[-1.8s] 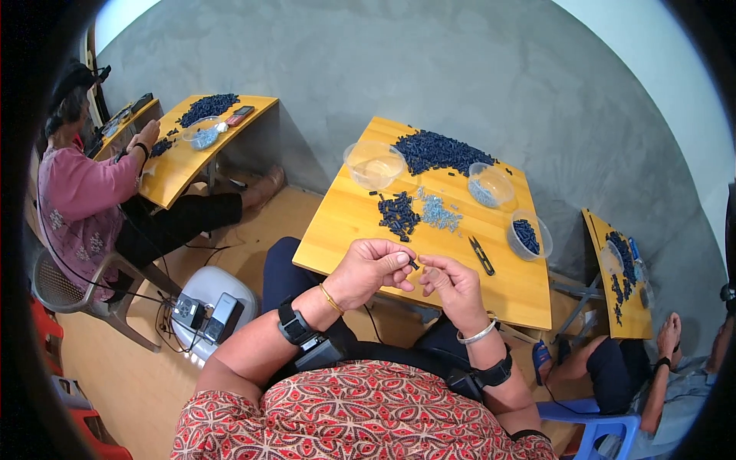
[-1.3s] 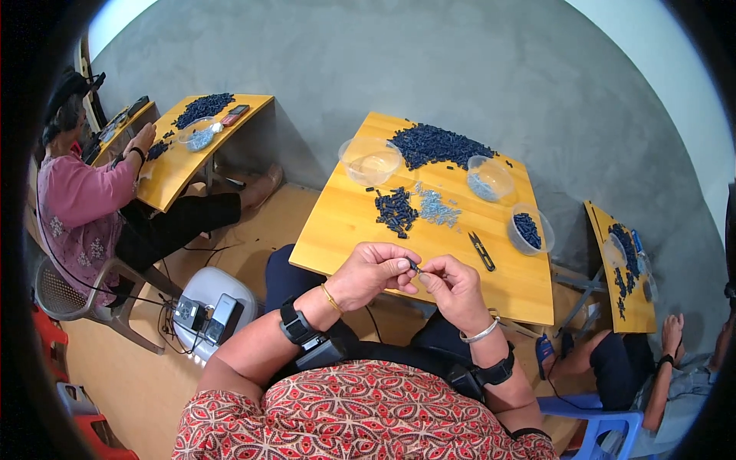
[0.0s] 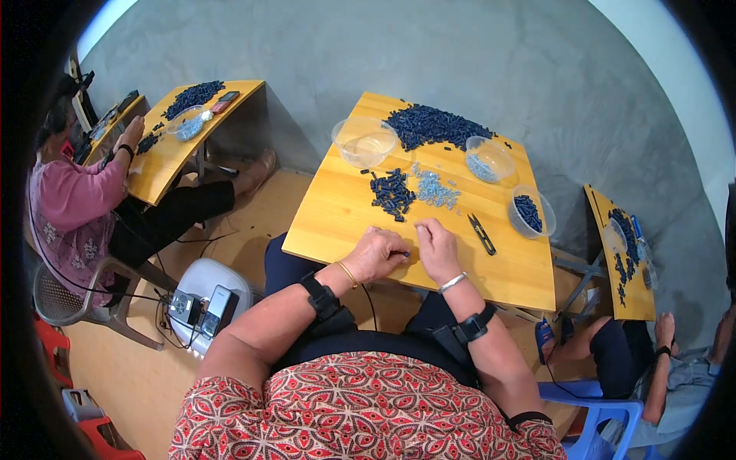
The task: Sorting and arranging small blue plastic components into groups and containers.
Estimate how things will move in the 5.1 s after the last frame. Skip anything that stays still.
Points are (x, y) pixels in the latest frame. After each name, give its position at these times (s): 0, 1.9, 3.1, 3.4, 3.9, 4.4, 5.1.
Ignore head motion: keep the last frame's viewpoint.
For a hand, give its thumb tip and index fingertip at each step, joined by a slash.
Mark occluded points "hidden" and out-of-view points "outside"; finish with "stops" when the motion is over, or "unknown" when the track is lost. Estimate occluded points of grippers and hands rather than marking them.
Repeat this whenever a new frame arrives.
small dark blue plastic sleeve: (406, 254) (419, 240) hidden hidden hidden hidden hidden
small dark blue plastic sleeve: hidden hidden hidden (402, 221) (407, 218) (417, 226) (391, 246)
left hand: (402, 261)/(404, 258) (407, 241)/(417, 235) (378, 234)/(384, 236) (366, 231)/(373, 233) (375, 233)/(381, 234) (377, 235)/(382, 236) (385, 240)/(390, 245)
right hand: (418, 234)/(417, 232) (423, 246)/(428, 239) (542, 199)/(544, 196) (419, 218)/(420, 216) (412, 226)/(412, 221) (426, 223)/(425, 220) (395, 248)/(390, 241)

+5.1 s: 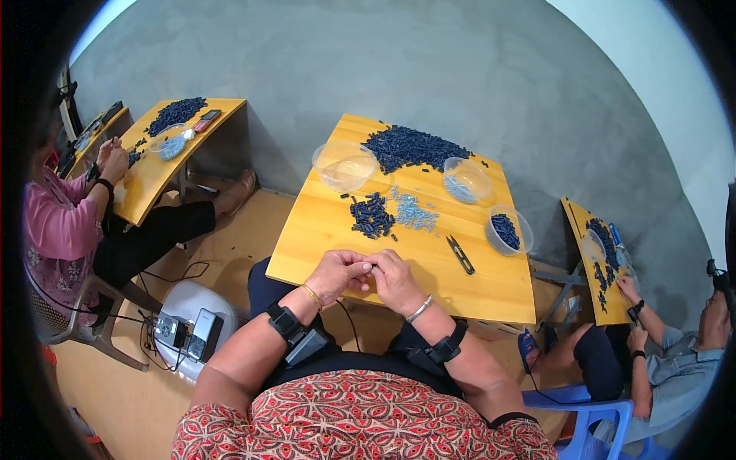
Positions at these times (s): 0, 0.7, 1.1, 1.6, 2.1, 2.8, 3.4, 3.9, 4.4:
small dark blue plastic sleeve: (371, 268) (371, 264) (370, 262) (372, 263) (392, 267) (383, 268) (390, 260) (395, 265) (397, 276)
tiny light blue plastic insert: hidden hidden hidden (433, 233) (414, 268) (403, 273) (394, 267) (401, 268) (400, 277)
right hand: (375, 271)/(370, 264) (435, 237)/(435, 234) (443, 235)/(442, 230) (435, 239)/(435, 238) (421, 274)/(424, 268) (411, 279)/(416, 274) (400, 272)/(402, 267) (410, 273)/(413, 268) (414, 285)/(413, 280)

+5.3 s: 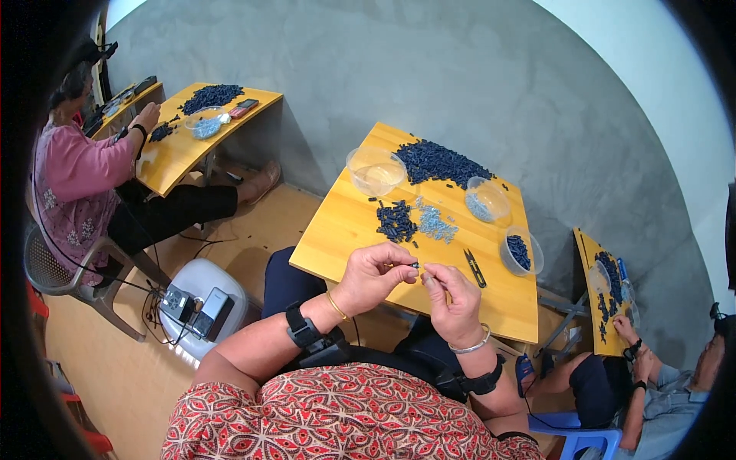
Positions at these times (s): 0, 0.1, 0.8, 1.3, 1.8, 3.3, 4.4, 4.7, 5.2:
small dark blue plastic sleeve: (414, 266) (416, 267) (405, 282) (391, 277) (385, 263) (413, 273) stops
left hand: (409, 273)/(411, 266) (410, 275)/(413, 268) (402, 288)/(401, 282) (384, 279)/(389, 275) (377, 266)/(384, 264) (403, 275)/(413, 273) (404, 283)/(412, 284) (400, 274)/(407, 274) (402, 277)/(410, 270)
right hand: (431, 280)/(431, 268) (429, 282)/(427, 270) (410, 287)/(413, 286) (403, 273)/(402, 271) (419, 246)/(422, 245) (421, 283)/(428, 280) (414, 289)/(419, 289) (416, 282)/(421, 273) (418, 281)/(422, 275)

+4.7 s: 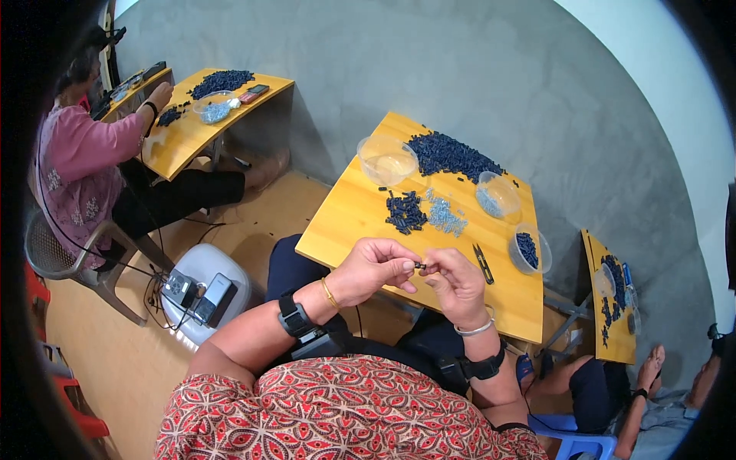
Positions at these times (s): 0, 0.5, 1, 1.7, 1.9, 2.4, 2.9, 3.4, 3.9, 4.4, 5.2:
small dark blue plastic sleeve: (419, 266) (420, 263) (417, 266) hidden hidden hidden (415, 242) (430, 255) (520, 231) hidden hidden
left hand: (409, 266)/(416, 266) (411, 268)/(419, 261) (411, 267)/(413, 265) (405, 273)/(405, 272) (404, 272)/(403, 271) (402, 268)/(401, 269) (406, 240)/(406, 243) (417, 254)/(424, 250) (393, 246)/(399, 246) (377, 241)/(382, 240) (392, 252)/(395, 258)
right hand: (425, 274)/(430, 266) (427, 274)/(431, 268) (418, 271)/(418, 268) (418, 253)/(414, 251) (413, 258)/(411, 260) (408, 257)/(408, 261) (421, 254)/(425, 246) (432, 260)/(435, 254) (508, 242)/(511, 239) (424, 234)/(422, 228) (400, 256)/(400, 254)

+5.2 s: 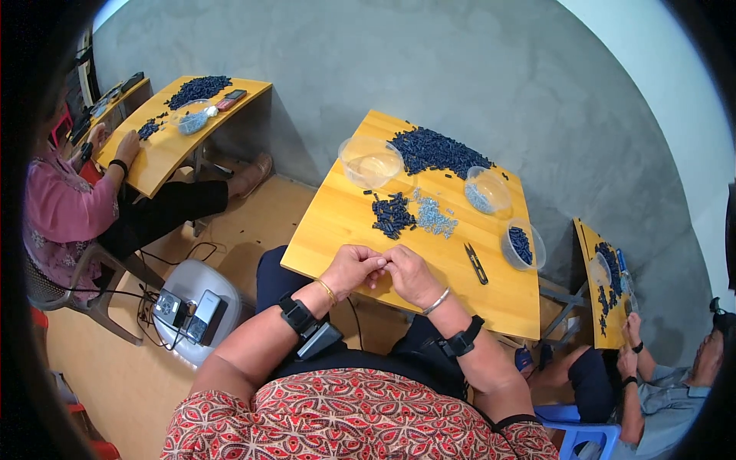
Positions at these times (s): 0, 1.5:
left hand: (382, 260)/(385, 265) (366, 229)/(374, 229)
right hand: (390, 263)/(390, 261) (444, 246)/(445, 244)

